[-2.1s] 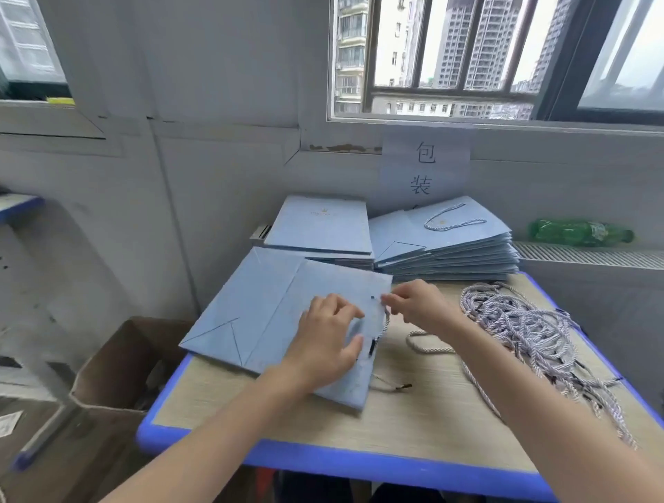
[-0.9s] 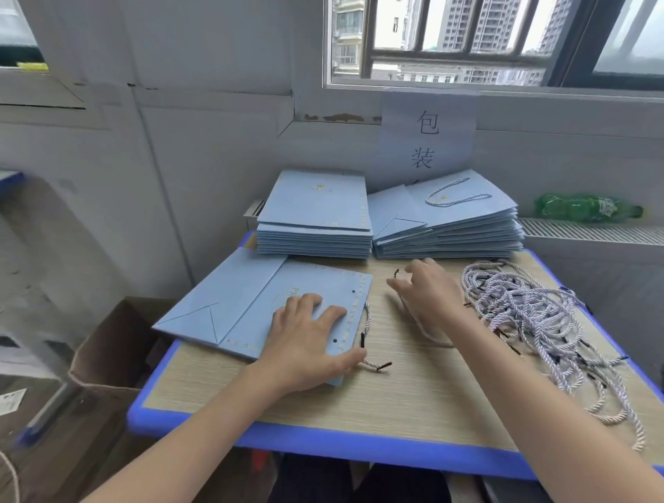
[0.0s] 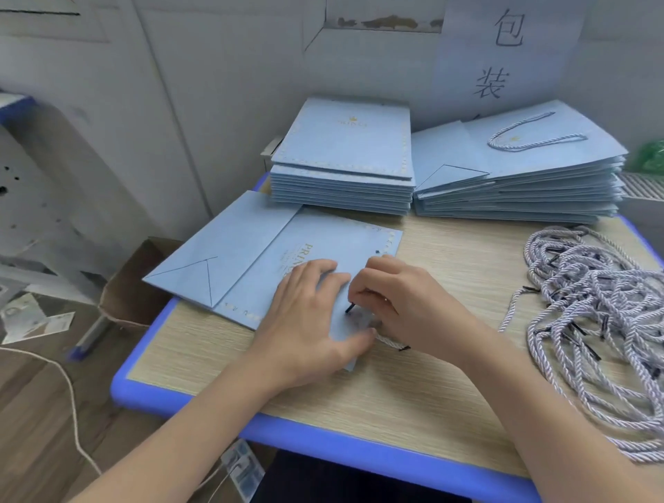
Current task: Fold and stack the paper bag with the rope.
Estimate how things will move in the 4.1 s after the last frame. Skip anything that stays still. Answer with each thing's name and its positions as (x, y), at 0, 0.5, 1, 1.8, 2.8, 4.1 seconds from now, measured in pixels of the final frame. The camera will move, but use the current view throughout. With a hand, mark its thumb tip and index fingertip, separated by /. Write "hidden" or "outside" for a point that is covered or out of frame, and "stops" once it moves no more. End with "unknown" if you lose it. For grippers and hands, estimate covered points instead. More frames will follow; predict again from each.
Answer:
light blue paper bag: (278, 272) (278, 273) (279, 274) (262, 265) (264, 271) (275, 289)
silver twisted rope handle: (508, 314) (496, 313) (390, 322) (364, 293) (381, 273) (370, 266)
left hand: (375, 332)/(357, 275) (369, 324)/(356, 283) (372, 323)/(352, 279) (346, 301)/(344, 279) (381, 285)/(364, 259) (391, 308)/(370, 288)
right hand: (359, 292)/(357, 303) (353, 298)/(349, 305) (362, 297)/(348, 312) (380, 300)/(395, 306) (414, 271)/(417, 273) (381, 261)/(379, 262)

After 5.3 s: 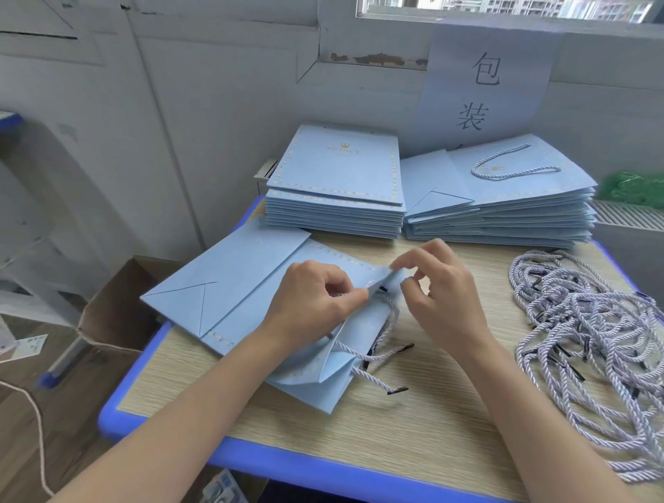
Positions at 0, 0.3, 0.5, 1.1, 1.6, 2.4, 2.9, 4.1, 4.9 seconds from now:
light blue paper bag: (275, 306) (269, 306) (263, 298) (263, 306) (350, 247) (464, 256) (419, 169) (390, 227) (398, 225)
silver twisted rope handle: (358, 351) (347, 284) (356, 286) (376, 277) (449, 58) (330, 137) outside hidden hidden
left hand: (365, 291)/(349, 309) (368, 293)/(355, 301) (367, 296)/(352, 293) (367, 297)/(353, 308) (444, 53)/(426, 81) (290, 83)/(294, 99) outside (338, 115)/(365, 152) (404, 135)/(407, 134)
right hand: (408, 276)/(392, 271) (381, 287)/(388, 293) (428, 265)/(434, 278) (358, 302)/(382, 326) (447, 81)/(437, 106) (550, 149)/(554, 157) outside (504, 203)/(491, 202) (473, 151)/(468, 143)

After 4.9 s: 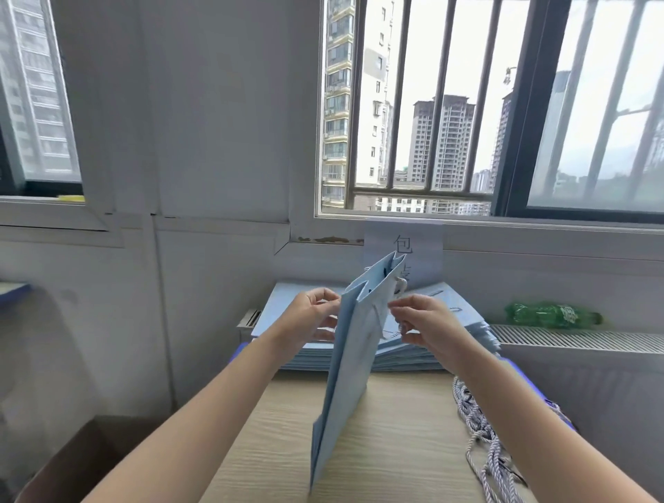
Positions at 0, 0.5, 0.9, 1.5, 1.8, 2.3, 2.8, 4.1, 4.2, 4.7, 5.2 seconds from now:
light blue paper bag: (351, 363) (366, 351) (344, 366) (341, 443) (347, 479) (345, 477) (348, 490) (304, 421) (320, 365) (415, 318) (424, 312)
light blue paper bag: (285, 306) (285, 306) (285, 306) (285, 306) (285, 306) (285, 306) (285, 306) (285, 306) (285, 306) (285, 306) (343, 276)
silver twisted rope handle: hidden (333, 316) (334, 350) (335, 413) (340, 448) (345, 479) (345, 479) hidden hidden (440, 308) (428, 303)
left hand: (346, 305)/(349, 303) (321, 335)/(321, 342) (342, 306)/(343, 307) (303, 338)/(305, 343) (318, 370)/(325, 370) (337, 391)/(338, 364) (331, 389)/(327, 383) (334, 336)/(337, 318) (352, 300)/(354, 270) (400, 361)/(377, 337) (354, 322)/(351, 316)
right hand: (390, 311)/(386, 306) (408, 344)/(406, 344) (380, 306)/(370, 293) (388, 345)/(389, 339) (373, 376)/(367, 363) (339, 388)/(342, 365) (374, 382)/(365, 378) (372, 356)/(372, 347) (385, 316)/(384, 311) (406, 328)/(403, 325) (403, 327)/(406, 327)

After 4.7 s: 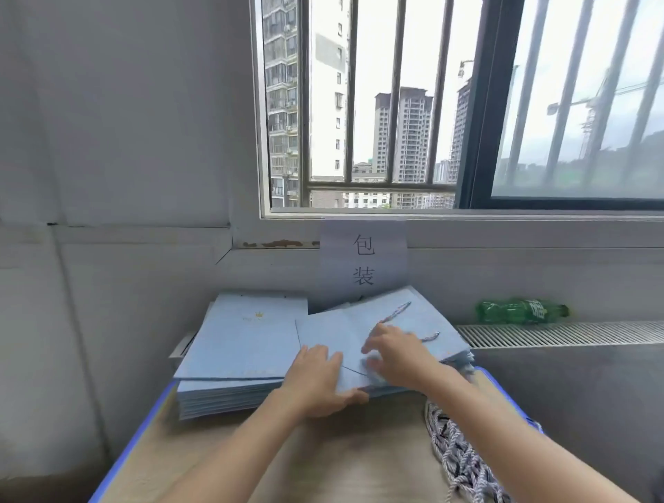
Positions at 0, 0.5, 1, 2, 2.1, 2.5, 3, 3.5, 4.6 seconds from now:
light blue paper bag: (379, 337) (389, 326) (383, 325) stops
light blue paper bag: (249, 335) (251, 333) (254, 335) outside outside outside outside outside outside
silver twisted rope handle: (407, 322) (393, 314) stops
left hand: (363, 391)/(337, 360) (309, 345)/(307, 336) (211, 350)/(189, 354) outside/(316, 459) outside/(332, 478) outside outside/(296, 498) outside outside
right hand: (369, 350)/(366, 344) (367, 345)/(371, 343) (290, 353)/(310, 353) (382, 484)/(383, 486) (411, 497)/(417, 494) outside/(349, 500) outside outside outside

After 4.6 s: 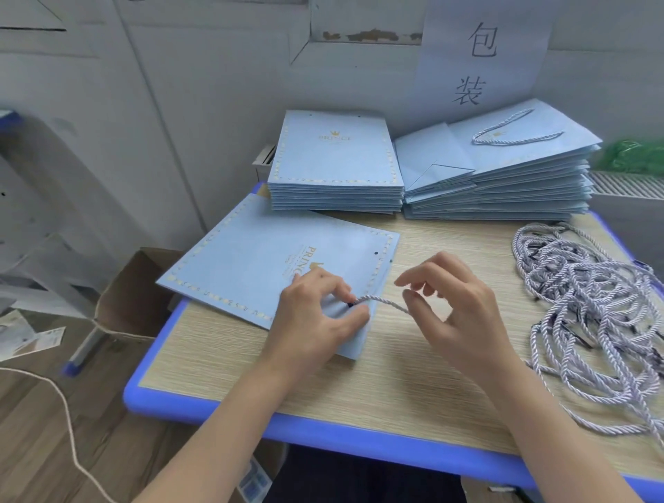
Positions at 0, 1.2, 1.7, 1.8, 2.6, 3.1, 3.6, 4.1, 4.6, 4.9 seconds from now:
light blue paper bag: (285, 270) (275, 271) (278, 289) (278, 290) (279, 300) (280, 301) (279, 298) (275, 285) (280, 280) (285, 280)
silver twisted rope handle: (389, 303) (396, 291) (378, 267) (374, 265) (368, 278) (370, 287) (370, 288) (358, 292) (373, 275) (362, 291)
left hand: (371, 306)/(356, 310) (373, 278)/(360, 252) (389, 316)/(370, 288) (393, 314)/(368, 280) (398, 326)/(373, 280) (391, 312)/(370, 294) (382, 294)/(362, 300) (360, 265)/(341, 298) (364, 290)/(358, 286) (318, 356)/(329, 325)
right hand: (409, 288)/(398, 287) (421, 309)/(434, 307) (393, 260)/(395, 257) (394, 266)/(392, 261) (378, 282)/(390, 279) (380, 280)/(379, 275) (397, 275)/(377, 280) (376, 276)/(381, 279) (434, 251)/(442, 263) (421, 262)/(428, 272)

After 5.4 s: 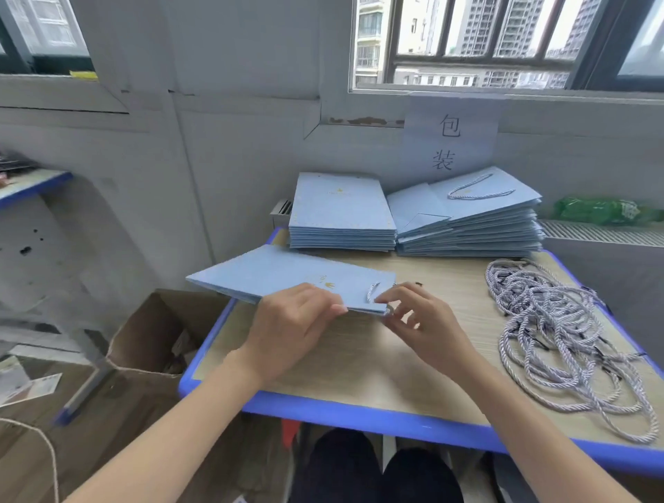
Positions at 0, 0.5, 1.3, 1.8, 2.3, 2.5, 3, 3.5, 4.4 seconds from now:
light blue paper bag: (296, 280) (325, 285) (326, 306) (324, 307) (324, 307) (325, 307) (318, 302) (304, 302) (310, 302)
silver twisted rope handle: (373, 294) (426, 287) (437, 361) stops
silver twisted rope handle: hidden hidden (451, 311) (409, 298) (393, 306) (403, 317) (435, 301) (405, 317) (411, 317)
left hand: (342, 293)/(338, 296) (416, 301)/(408, 283) (426, 316)/(414, 281) (358, 277)/(369, 283) (378, 297)/(391, 290) (384, 303)/(395, 290) (413, 331)/(391, 298) (396, 336)/(370, 308) (388, 328)/(368, 305)
right hand: (384, 317)/(373, 306) (415, 258)/(420, 274) (424, 310)/(425, 307) (461, 310)/(458, 311) (410, 297)/(402, 295) (413, 302)/(411, 301) (447, 272)/(436, 271) (376, 315)/(372, 311) (371, 321)/(361, 328)

